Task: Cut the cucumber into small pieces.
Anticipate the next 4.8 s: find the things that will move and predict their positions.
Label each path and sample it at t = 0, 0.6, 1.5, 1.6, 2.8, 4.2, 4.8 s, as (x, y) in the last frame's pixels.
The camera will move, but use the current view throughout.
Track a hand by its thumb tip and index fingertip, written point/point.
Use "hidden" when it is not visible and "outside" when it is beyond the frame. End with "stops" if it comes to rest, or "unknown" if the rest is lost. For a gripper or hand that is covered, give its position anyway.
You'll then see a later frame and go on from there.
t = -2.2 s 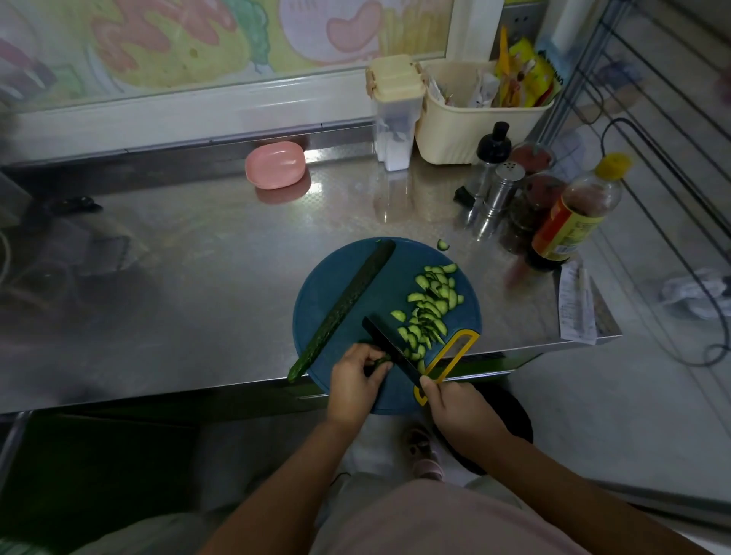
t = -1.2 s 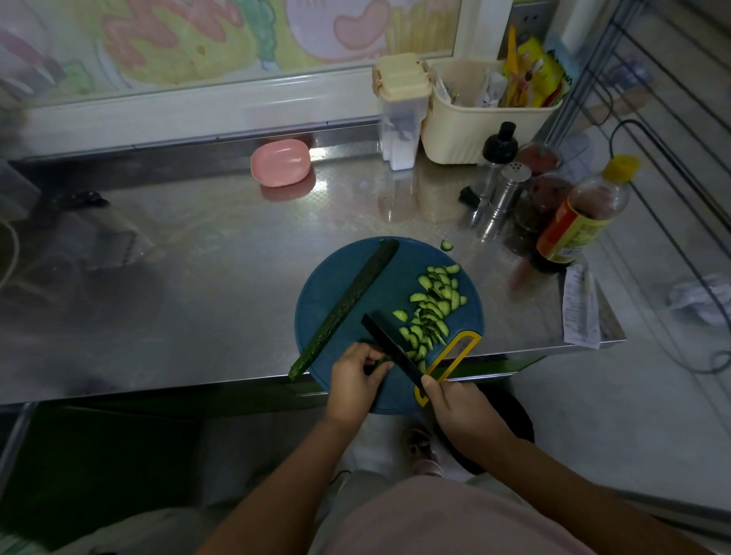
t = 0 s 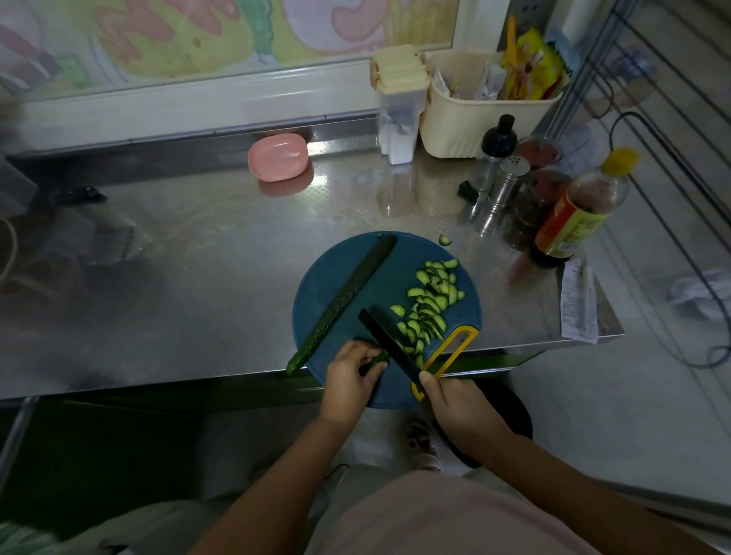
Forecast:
black kitchen knife: (395, 348) (392, 352) (386, 352) stops
right hand: (418, 369)/(428, 405) (413, 366)/(428, 408) (410, 373)/(424, 411) (411, 372)/(425, 410) (411, 370)/(422, 409) (402, 373)/(420, 410) (408, 375)/(426, 414)

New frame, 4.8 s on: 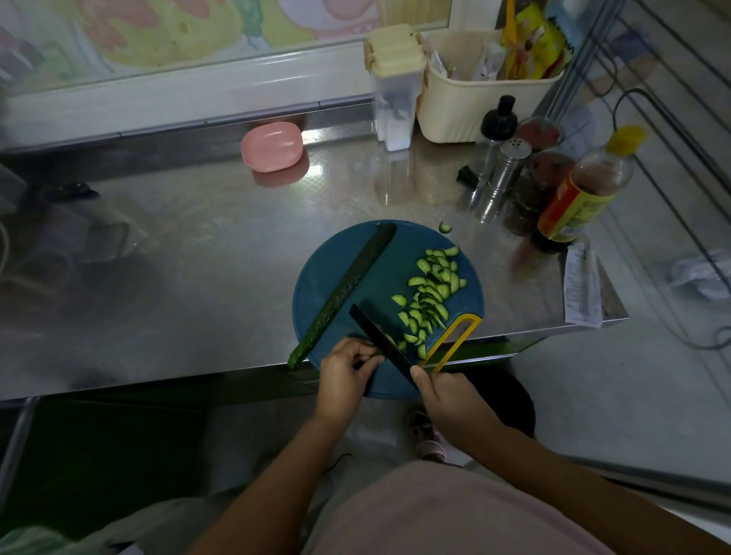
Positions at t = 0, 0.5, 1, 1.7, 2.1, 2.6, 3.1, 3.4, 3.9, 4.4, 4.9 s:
black kitchen knife: (386, 344) (384, 347) (387, 344) (383, 351) (390, 353) (388, 311) (427, 281) (447, 279) (466, 274) (489, 272) (472, 269)
left hand: (379, 359)/(375, 354) (379, 358)/(375, 355) (377, 359)/(373, 356) (376, 360)/(373, 361) (376, 359)/(372, 358) (377, 358)/(373, 355) (376, 312)/(358, 278) (466, 330)/(450, 250) (443, 315)/(438, 247) (421, 288)/(396, 247) (412, 295)/(411, 257)
right hand: (411, 365)/(430, 404) (408, 365)/(423, 403) (413, 364)/(430, 401) (405, 372)/(426, 408) (417, 365)/(427, 397) (414, 305)/(449, 331) (435, 288)/(470, 288) (441, 288)/(455, 267) (463, 287)/(485, 267) (498, 283)/(515, 264) (478, 281)/(498, 264)

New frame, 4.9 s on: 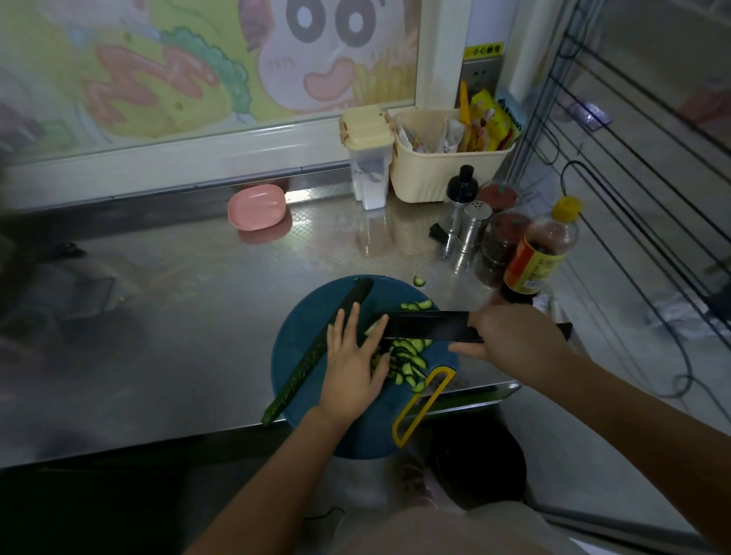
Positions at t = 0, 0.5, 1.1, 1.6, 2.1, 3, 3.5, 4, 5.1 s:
black kitchen knife: (440, 326) (416, 338) (377, 388) stops
short cucumber piece: hidden (352, 412) (356, 400) (354, 400) (354, 401) (344, 400) (345, 397) stops
left hand: (385, 351)/(383, 314) (350, 360)/(343, 344) (359, 408)/(356, 401) (363, 402)/(357, 406) (362, 401)/(356, 408) (362, 399)/(356, 401) (362, 398)/(355, 402) (362, 401)/(339, 402) (363, 399)/(339, 399)
right hand: (445, 339)/(464, 320) (441, 354)/(475, 384) (404, 404)/(423, 434) (411, 405)/(416, 424) (410, 409)/(429, 434) (404, 411)/(428, 442) (402, 404)/(414, 428) (408, 409)/(425, 440) (406, 410)/(418, 431)

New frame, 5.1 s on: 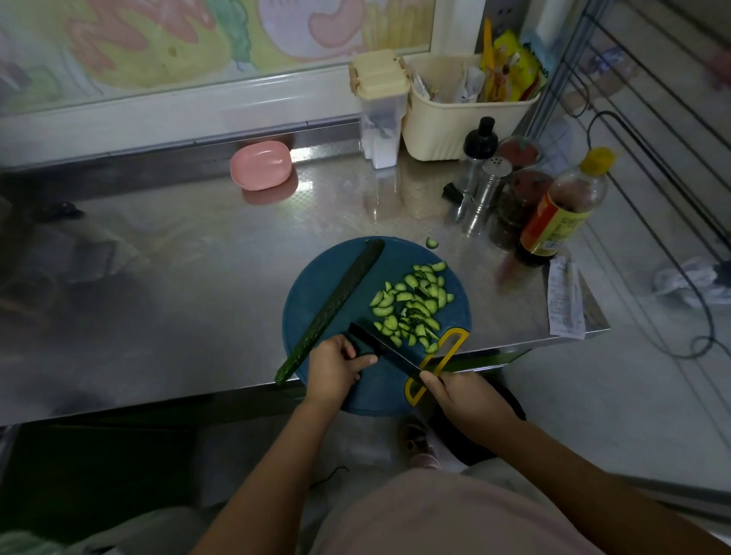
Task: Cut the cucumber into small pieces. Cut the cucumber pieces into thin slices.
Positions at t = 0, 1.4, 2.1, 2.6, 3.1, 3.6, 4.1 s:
black kitchen knife: (392, 352) (477, 276) (487, 260) (447, 267) (413, 335) (396, 319) (390, 310)
long dark green cucumber half: (330, 308) (330, 308) (330, 308) (357, 276) (339, 282) (327, 279) (329, 319)
pile of cucumber slices: (411, 306) (415, 309) (428, 291) (413, 295) (417, 291) stops
left hand: (376, 359)/(352, 359) (406, 318)/(379, 269) (438, 319)/(414, 258) (371, 279)/(356, 258) (343, 289)/(333, 276) (332, 282)/(330, 274) (328, 287)/(318, 280)
right hand: (421, 369)/(432, 390) (493, 288)/(511, 285) (505, 275)/(540, 301) (466, 285)/(493, 312) (439, 336)/(471, 362) (422, 326)/(447, 359) (408, 328)/(432, 361)

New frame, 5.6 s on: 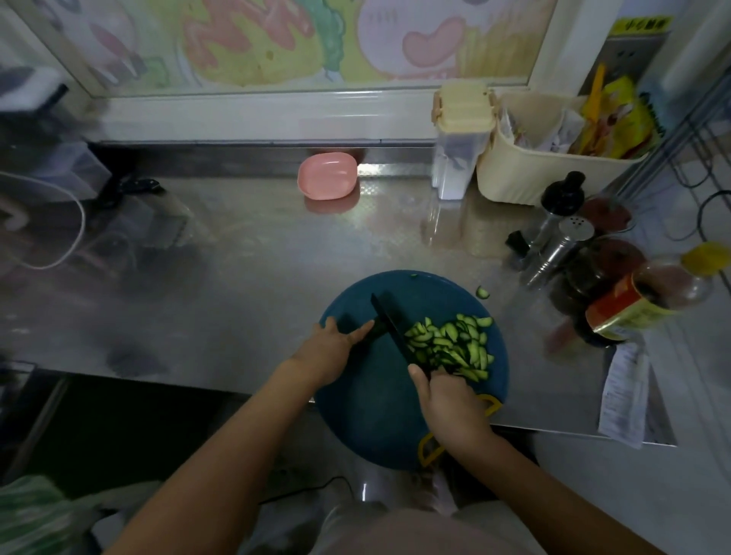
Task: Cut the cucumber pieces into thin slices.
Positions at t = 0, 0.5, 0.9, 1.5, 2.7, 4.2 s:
black kitchen knife: (396, 336) (408, 328) (412, 339) (451, 269) (449, 323) (455, 321)
long dark green cucumber half: (356, 339) (359, 338) (321, 365) (383, 298) (376, 306) (409, 289)
left hand: (338, 346)/(372, 316) (329, 344)/(372, 318) (337, 346)/(359, 304) (367, 317)/(379, 274) (379, 319)/(368, 287) (401, 295)/(441, 279)
right hand: (413, 362)/(427, 393) (422, 357)/(426, 391) (426, 373)/(433, 414) (475, 279)/(493, 301) (470, 334)/(488, 332) (474, 320)/(500, 326)

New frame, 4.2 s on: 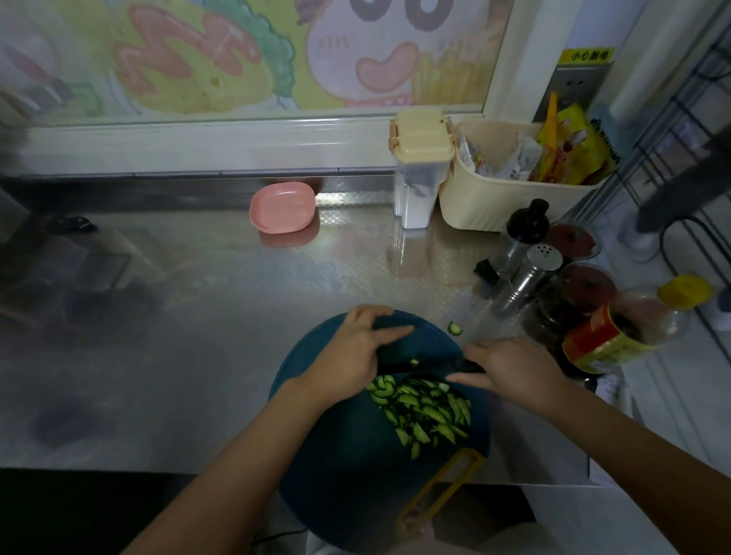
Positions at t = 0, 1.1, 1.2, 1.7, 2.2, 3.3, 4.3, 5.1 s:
black kitchen knife: (428, 367) (441, 338) (432, 327) (397, 323) (395, 321) (402, 325) (407, 325) (398, 327)
long dark green cucumber half: (375, 336) (366, 355) (365, 352) (369, 346) stops
left hand: (367, 342)/(409, 320) (390, 383)/(383, 377) (387, 373)/(374, 362) (378, 346)/(382, 321) stops
right hand: (449, 367)/(476, 368) (478, 359)/(508, 376) (464, 352)/(489, 370) (422, 336)/(446, 363) (422, 331)/(446, 364) (431, 330)/(460, 367) (433, 329)/(463, 365) (424, 329)/(455, 362)

